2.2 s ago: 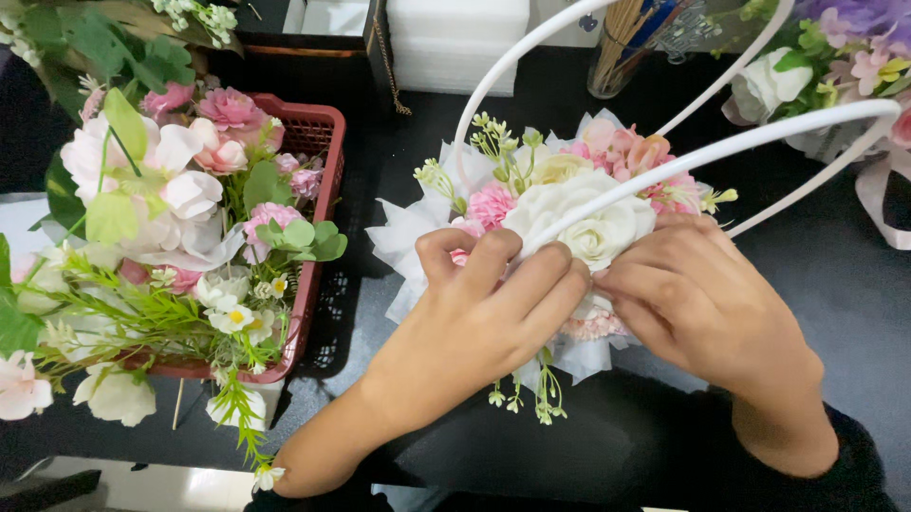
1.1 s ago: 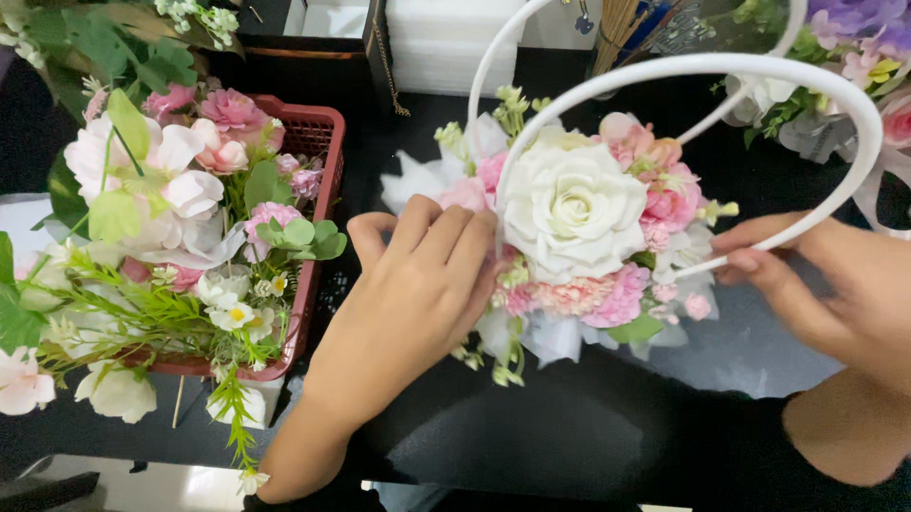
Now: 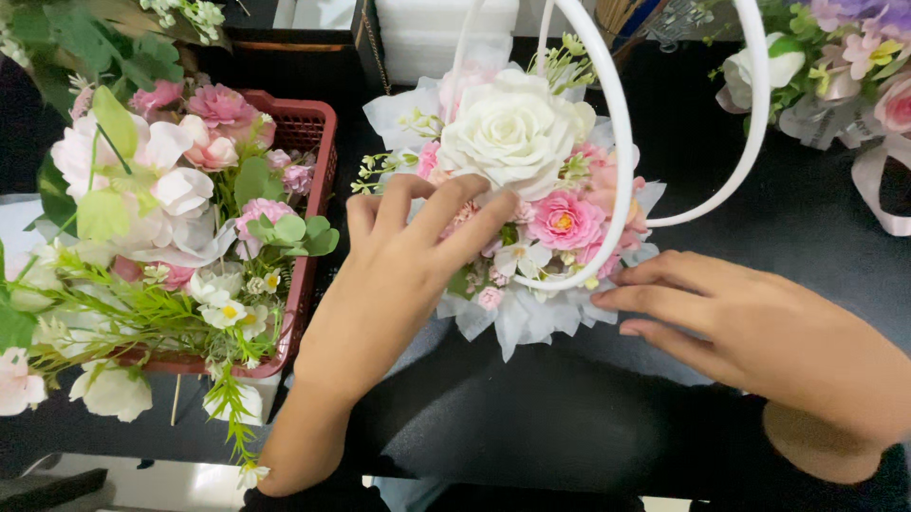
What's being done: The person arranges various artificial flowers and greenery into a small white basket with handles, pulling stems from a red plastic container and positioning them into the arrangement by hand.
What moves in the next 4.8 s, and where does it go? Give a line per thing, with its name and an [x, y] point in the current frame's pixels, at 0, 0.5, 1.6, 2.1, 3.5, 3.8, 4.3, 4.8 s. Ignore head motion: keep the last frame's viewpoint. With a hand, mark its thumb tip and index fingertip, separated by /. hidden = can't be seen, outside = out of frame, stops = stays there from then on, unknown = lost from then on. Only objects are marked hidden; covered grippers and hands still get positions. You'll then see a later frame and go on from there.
white handled basket with flower arrangement: [520, 182] [500, 169] [492, 170] [498, 169] [502, 158] stops
left hand: [449, 255]/[509, 196] [423, 255]/[463, 196] [452, 350]/[466, 337] [466, 329]/[478, 258] [481, 340]/[501, 303] [496, 327]/[510, 277] [482, 322]/[527, 256] [485, 319]/[527, 268]
right hand: [634, 341]/[596, 297] [582, 314]/[551, 293] [541, 338]/[499, 313] [549, 330]/[528, 278] [558, 286]/[546, 265] [584, 294]/[558, 282] [578, 296]/[569, 269] [567, 302]/[556, 236]

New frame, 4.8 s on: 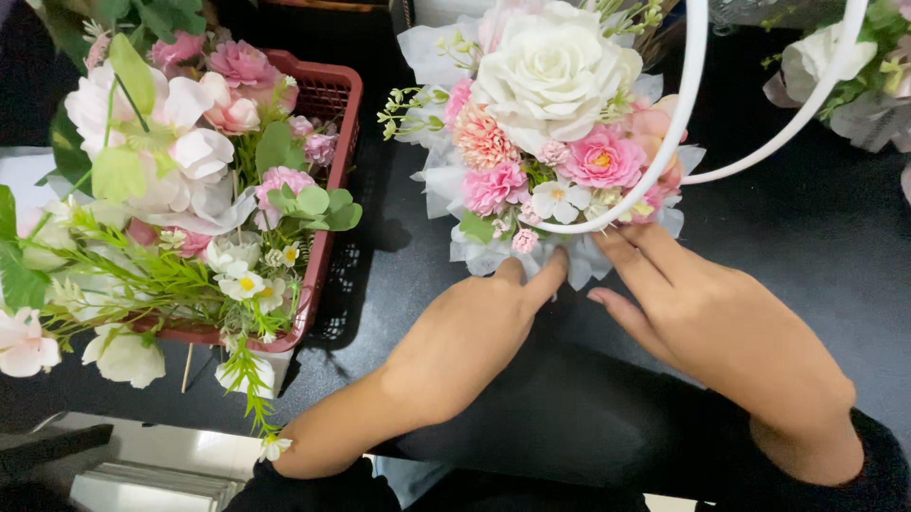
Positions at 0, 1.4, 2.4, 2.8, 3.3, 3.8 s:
white handled basket with flower arrangement: [552, 135] [550, 136] [554, 220] [570, 210] stops
small pink flower with round green leaves: [289, 192] [289, 192] [289, 192] [289, 190] [246, 134] [270, 166]
left hand: [509, 308]/[558, 257] [511, 294]/[563, 250] [482, 483]/[534, 430] [221, 231]/[258, 194] [189, 178]/[172, 155] [191, 194]/[221, 163]
right hand: [599, 296]/[595, 226] [722, 245]/[705, 217] [690, 231]/[660, 204] [699, 228]/[671, 194] [695, 225]/[673, 202] [692, 227]/[662, 210]

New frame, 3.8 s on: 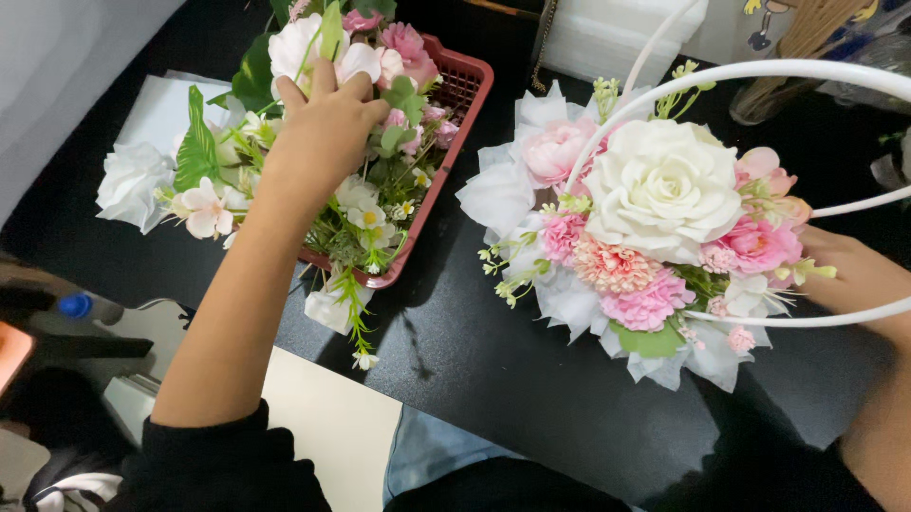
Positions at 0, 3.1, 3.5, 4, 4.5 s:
white handled basket with flower arrangement: [659, 225] [664, 218] [661, 207] [666, 212] [686, 229]
pink carnation with pale green sprig: hidden outside [908, 488] [755, 406] [756, 365]
small pink flower with round green leaves: [397, 128] [418, 135] stops
left hand: [340, 131]/[370, 112] [738, 331]/[751, 314] [721, 295]/[726, 299] [730, 343]/[795, 327] [712, 339]/[703, 347]
right hand: [777, 271]/[746, 251] outside outside/[888, 457] [796, 409]/[731, 399] [804, 422]/[793, 411]

